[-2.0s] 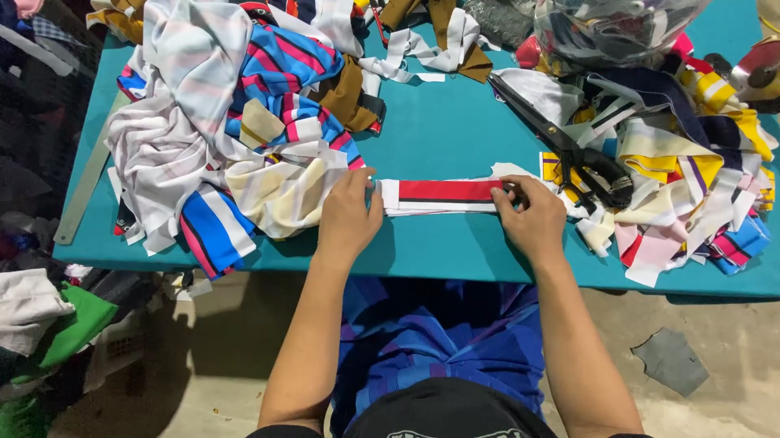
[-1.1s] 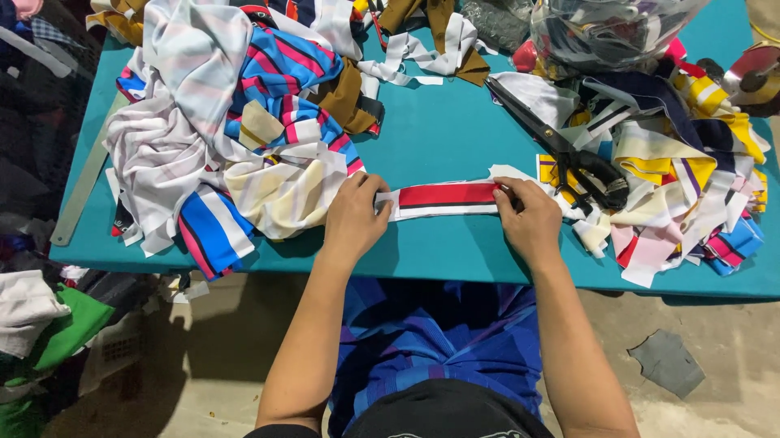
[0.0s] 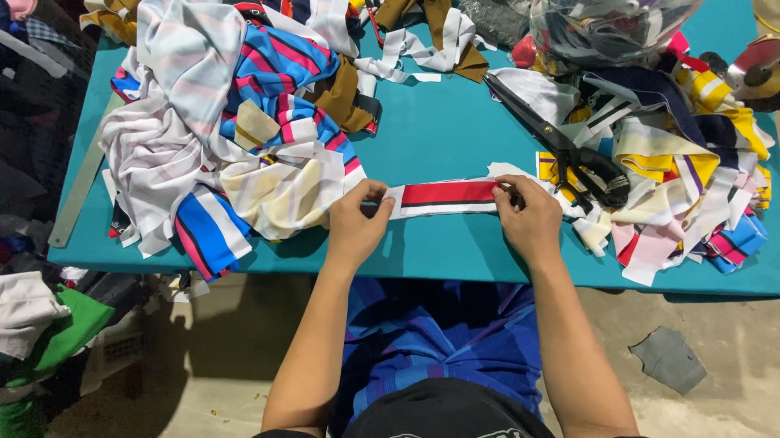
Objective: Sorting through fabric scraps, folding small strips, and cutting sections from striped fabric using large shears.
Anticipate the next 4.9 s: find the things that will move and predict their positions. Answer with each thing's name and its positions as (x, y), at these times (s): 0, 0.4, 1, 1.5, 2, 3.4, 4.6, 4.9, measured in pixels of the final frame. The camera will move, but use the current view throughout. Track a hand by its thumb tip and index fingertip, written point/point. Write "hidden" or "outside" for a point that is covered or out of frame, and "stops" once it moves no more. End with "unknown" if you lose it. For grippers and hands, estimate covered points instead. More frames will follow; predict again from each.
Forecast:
red, black and white striped fabric strip: (444, 197) (476, 196) (464, 194) (455, 194) (452, 199) (436, 182) (445, 196) (462, 180)
left hand: (389, 198)/(389, 194) (458, 194)/(458, 183) (422, 182)/(423, 177) (407, 173)/(402, 167) (462, 187)/(464, 172) (327, 126)/(319, 118) (321, 137)/(319, 133) (318, 138)/(318, 136)
right hand: (498, 187)/(498, 180) (473, 216)/(462, 167) (510, 186)/(499, 192) (507, 200)/(505, 195) (465, 217)/(467, 188) (518, 219)/(520, 194) (555, 256)/(549, 252) (581, 224)/(582, 234)

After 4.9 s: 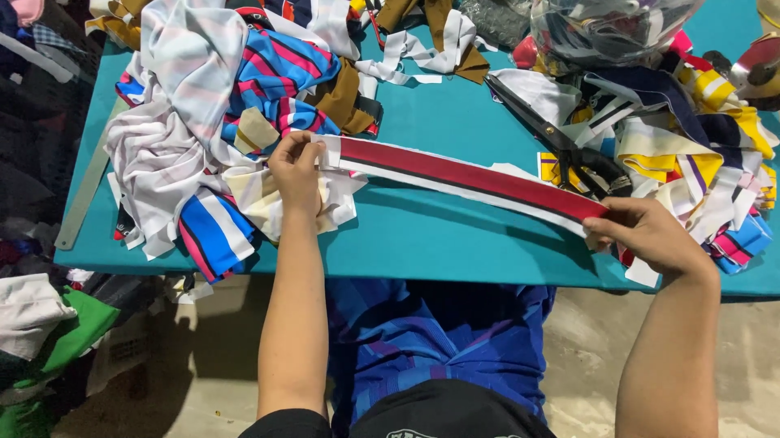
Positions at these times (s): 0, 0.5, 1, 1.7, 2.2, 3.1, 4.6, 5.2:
red, black and white striped fabric strip: (463, 180) (475, 187) (500, 190) (513, 192) (434, 196) (449, 197) (428, 196) (427, 197)
left hand: (319, 140)/(319, 138) (336, 171)/(334, 160) (365, 191)/(358, 169) (391, 202)/(405, 191) (358, 186)/(361, 177) (354, 185)/(358, 176) (367, 195)/(366, 184) (363, 199)/(364, 174)
right hand: (583, 223)/(584, 234) (605, 203)/(609, 192) (641, 176)/(642, 171) (637, 167)/(638, 166) (460, 175)/(465, 172) (380, 192)/(371, 193) (488, 185)/(494, 175) (490, 179)/(493, 169)

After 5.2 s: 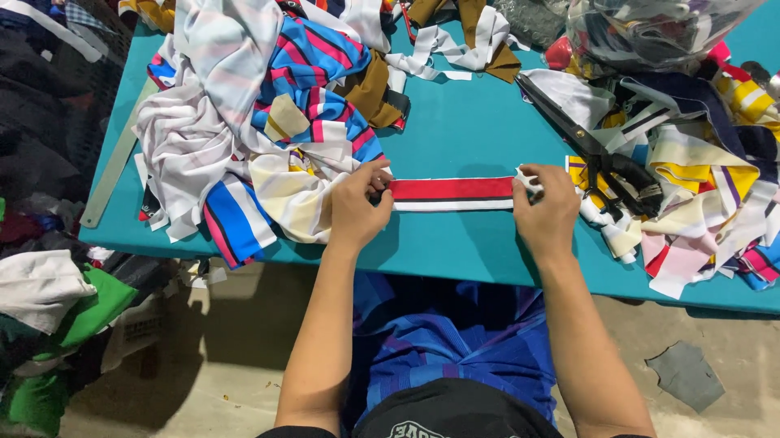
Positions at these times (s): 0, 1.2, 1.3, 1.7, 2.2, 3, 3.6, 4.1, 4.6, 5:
red, black and white striped fabric strip: (452, 193) (452, 194) (458, 195) (505, 191) (463, 197) (453, 195) (465, 197) (474, 193) (460, 195) (457, 193)
left hand: (388, 191)/(391, 166) (388, 196)/(403, 190) (390, 200)/(403, 193) (443, 211)/(455, 211) (425, 198)/(444, 199) (438, 201)/(446, 191) (438, 205)/(441, 205) (444, 208)/(448, 206) (443, 212)/(447, 208) (441, 205)/(448, 195)
right hand: (517, 179)/(521, 169) (517, 185)/(515, 183) (519, 186)/(517, 183) (561, 178)/(559, 169) (491, 184)/(491, 169) (453, 201)/(450, 184) (493, 191)/(507, 174) (499, 180)/(505, 178) (464, 201)/(468, 184) (461, 201)/(458, 191)

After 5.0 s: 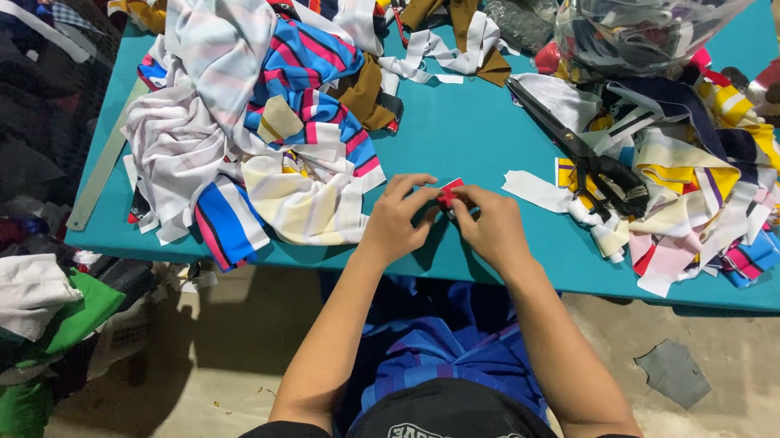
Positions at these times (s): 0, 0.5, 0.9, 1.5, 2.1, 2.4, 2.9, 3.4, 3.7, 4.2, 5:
red, black and white striped fabric strip: (450, 195) (452, 199) (460, 201) (471, 188) stops
left hand: (434, 206)/(441, 197) (433, 209)/(443, 206) (461, 210)/(468, 178) (464, 193)/(472, 183) (463, 193)/(468, 182) (464, 192)/(469, 182) (465, 192)/(471, 185) stops
right hand: (453, 202)/(451, 193) (459, 204)/(465, 197) (465, 204)/(464, 193) (478, 186)/(477, 185) stops

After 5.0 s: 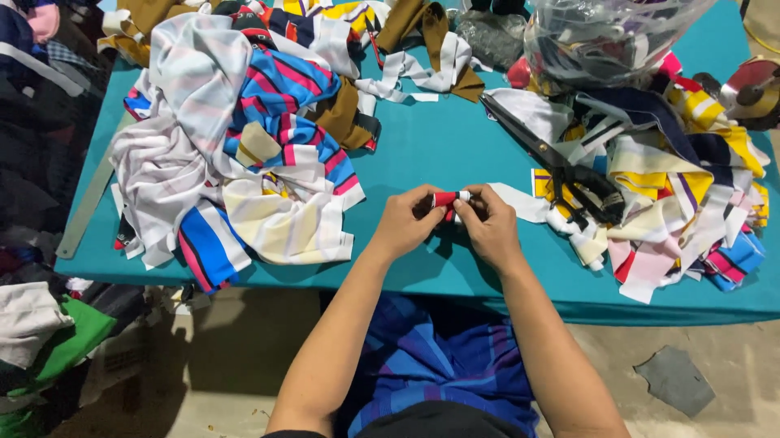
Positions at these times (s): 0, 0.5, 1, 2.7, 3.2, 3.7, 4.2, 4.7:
red, black and white striped fabric strip: (450, 201) (444, 205) (443, 201) (463, 185) hidden hidden hidden hidden
left hand: (442, 209)/(449, 201) (439, 206)/(446, 194) (444, 206)/(446, 191) (444, 201)/(444, 180) (445, 205)/(449, 198) stops
right hand: (459, 200)/(459, 197) (464, 209)/(452, 196) (455, 204)/(450, 192) (471, 191)/(473, 182) unknown

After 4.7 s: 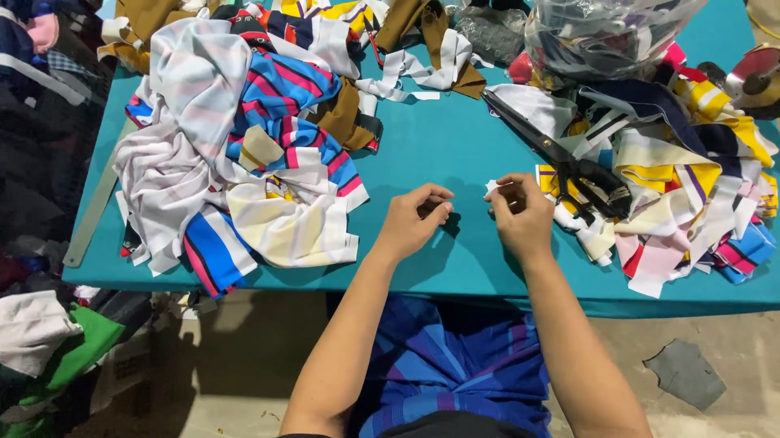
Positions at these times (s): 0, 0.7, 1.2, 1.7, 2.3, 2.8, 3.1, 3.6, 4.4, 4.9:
white fabric strip with black stripe: (603, 129) (603, 129) (605, 127) (613, 129) (555, 186) (490, 185) (476, 187) (463, 193) (469, 194) (418, 170)
left hand: (446, 203)/(452, 196) (507, 185)/(510, 173) (578, 143)/(588, 132) (596, 143)/(598, 138) (490, 242)/(482, 250) (468, 218)/(471, 190) (466, 206)/(471, 177) (438, 184)/(443, 182) (456, 195)/(455, 197) (358, 142)/(358, 142)
right hand: (496, 193)/(497, 185) (521, 183)/(518, 175) (580, 181)/(581, 175) (582, 185)/(588, 177) (557, 173)/(586, 159) (487, 198)/(490, 170) (481, 207)/(472, 190) (475, 216)/(471, 184) (478, 217)/(474, 185) (482, 212)/(477, 217)

